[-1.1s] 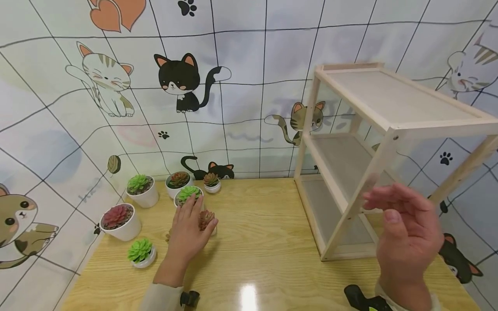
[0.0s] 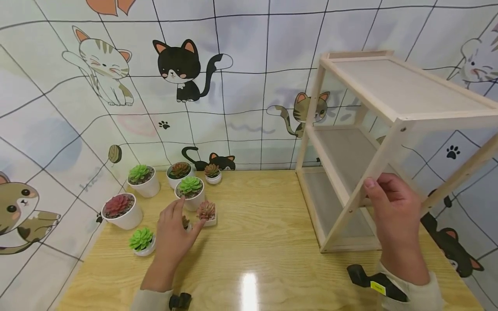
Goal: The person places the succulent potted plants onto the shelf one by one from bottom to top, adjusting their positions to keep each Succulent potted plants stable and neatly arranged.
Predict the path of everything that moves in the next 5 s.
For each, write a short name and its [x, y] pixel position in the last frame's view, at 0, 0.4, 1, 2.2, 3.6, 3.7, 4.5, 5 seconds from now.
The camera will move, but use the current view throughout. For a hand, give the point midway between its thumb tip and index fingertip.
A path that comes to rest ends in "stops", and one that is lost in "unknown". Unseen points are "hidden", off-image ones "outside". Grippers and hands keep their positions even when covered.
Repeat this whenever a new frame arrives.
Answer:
olive succulent in small round white pot: [185, 225] [185, 225] [178, 228] [176, 221] [236, 208] [242, 208] [265, 191] [280, 186]
left hand: [196, 210] [185, 216] [183, 227] [182, 221] [239, 210] [245, 210] [267, 194] [282, 188]

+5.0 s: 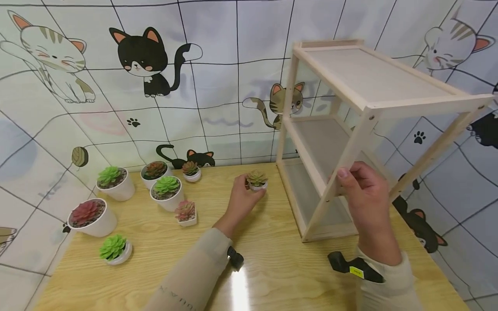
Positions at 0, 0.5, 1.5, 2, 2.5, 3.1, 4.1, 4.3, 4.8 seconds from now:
olive succulent in small round white pot: [257, 181] [270, 174] [283, 167] [287, 166] [291, 166] stops
left hand: [262, 182] [275, 177] [285, 170] [288, 170] [291, 170] [291, 171] [282, 169] [276, 169] [254, 177]

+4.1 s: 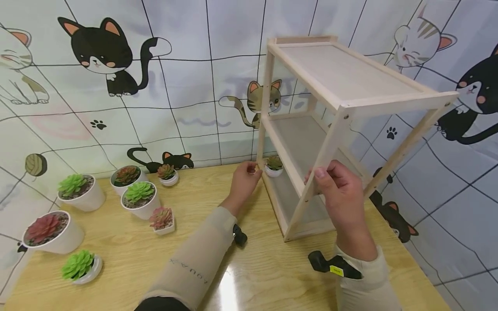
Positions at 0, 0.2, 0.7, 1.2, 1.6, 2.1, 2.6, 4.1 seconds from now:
left hand: [262, 168] [256, 168] [234, 179] [210, 198] [188, 206] [162, 207] [146, 209] [165, 218]

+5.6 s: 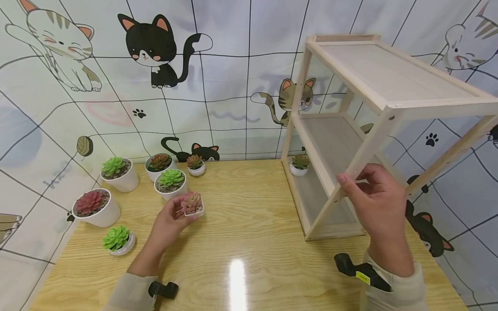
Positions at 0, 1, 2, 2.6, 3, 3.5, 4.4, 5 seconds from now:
pink succulent in square white pot: [192, 206] [227, 193] [263, 182] [282, 181] [289, 182] [295, 183] [302, 180] [307, 179]
left hand: [196, 206] [230, 195] [266, 184] [284, 183] [290, 184] [296, 186] [300, 184] [302, 184]

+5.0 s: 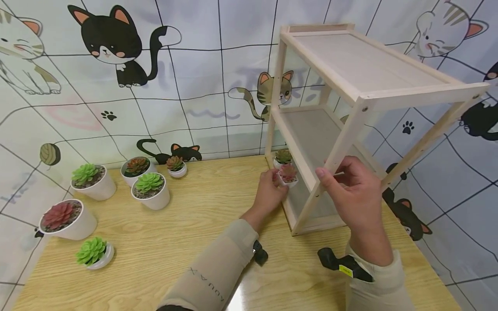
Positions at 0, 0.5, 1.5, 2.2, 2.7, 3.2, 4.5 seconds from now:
left hand: [286, 179] [286, 181] [283, 184] [260, 181] [225, 190] [185, 196] [147, 192]

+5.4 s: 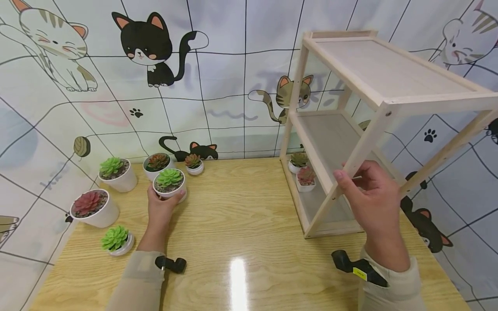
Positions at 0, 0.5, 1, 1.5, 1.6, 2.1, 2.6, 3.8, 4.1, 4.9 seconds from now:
green succulent in large round white pot: [170, 184] [169, 184] [174, 181] [184, 180] [186, 181] [202, 184] [220, 186] [275, 195] [284, 196] [298, 199]
left hand: [172, 185] [171, 185] [178, 181] [188, 183] [190, 183] [204, 185] [223, 187] [277, 197] [286, 198] [300, 200]

